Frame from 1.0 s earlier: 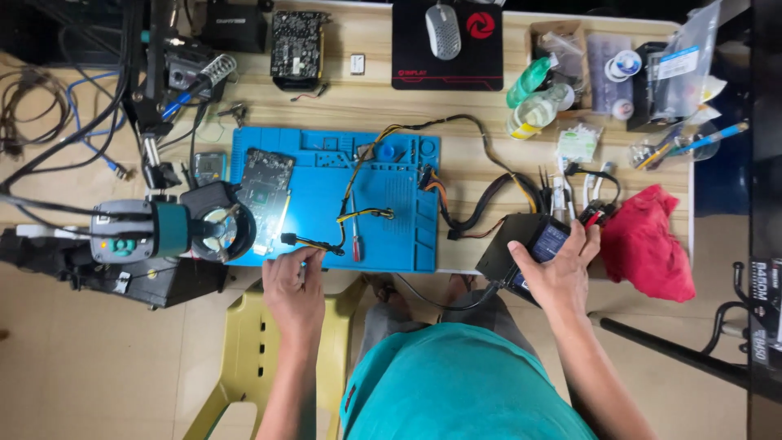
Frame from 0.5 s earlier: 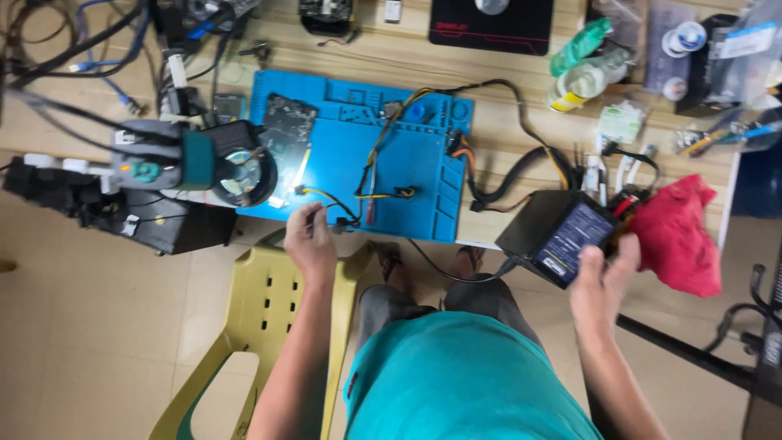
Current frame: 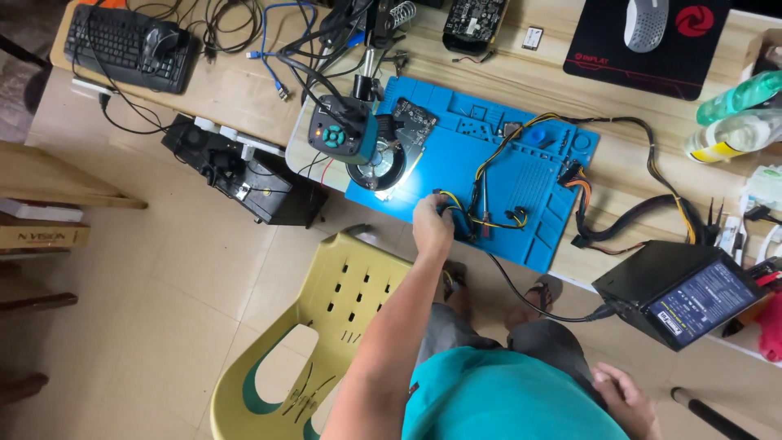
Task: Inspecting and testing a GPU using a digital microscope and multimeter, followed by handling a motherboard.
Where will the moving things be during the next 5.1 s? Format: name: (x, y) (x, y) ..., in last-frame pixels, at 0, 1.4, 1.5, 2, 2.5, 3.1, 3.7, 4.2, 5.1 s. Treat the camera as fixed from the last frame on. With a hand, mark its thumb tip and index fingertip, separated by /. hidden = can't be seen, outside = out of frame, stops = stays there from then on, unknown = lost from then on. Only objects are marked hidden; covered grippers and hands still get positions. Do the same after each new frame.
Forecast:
black power supply unit: (674, 293) (673, 292) (663, 287) (662, 287) (664, 288) (666, 288) (667, 289) (665, 284) (661, 280)
black AC power cord: (556, 317) (538, 305) (539, 308) (534, 307) (531, 305) (530, 305) (523, 317) (526, 314) (458, 299)
left hand: (445, 210)/(445, 199) (606, 314)/(590, 308) (606, 314)/(588, 311) (607, 310)/(595, 314) (599, 311)/(588, 308) (603, 312)/(592, 309) (601, 322)/(587, 316) (601, 321)/(587, 316) (476, 324)/(466, 322)
right hand: (598, 373)/(596, 368) (641, 301)/(670, 264) (637, 307)/(666, 267) (632, 304)/(664, 276) (631, 304)/(667, 280) (632, 304)/(666, 278) (634, 306)/(668, 283) (629, 305)/(662, 281) (631, 294)/(659, 271)

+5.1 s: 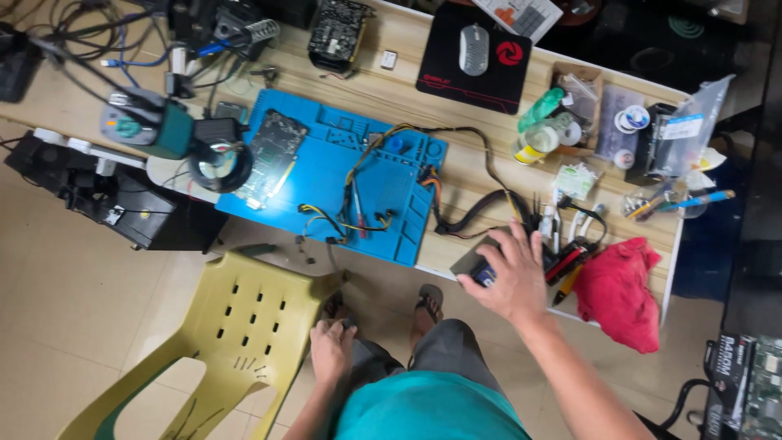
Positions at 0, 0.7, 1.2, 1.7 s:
black AC power cord: (338, 306) (291, 262) hidden hidden
left hand: (353, 327)/(346, 327) (282, 248)/(276, 257) (276, 230)/(284, 221) (268, 303)/(273, 302)
right hand: (462, 276)/(481, 253) (478, 281)/(489, 253) (474, 280)/(486, 252) (457, 268)/(486, 237)

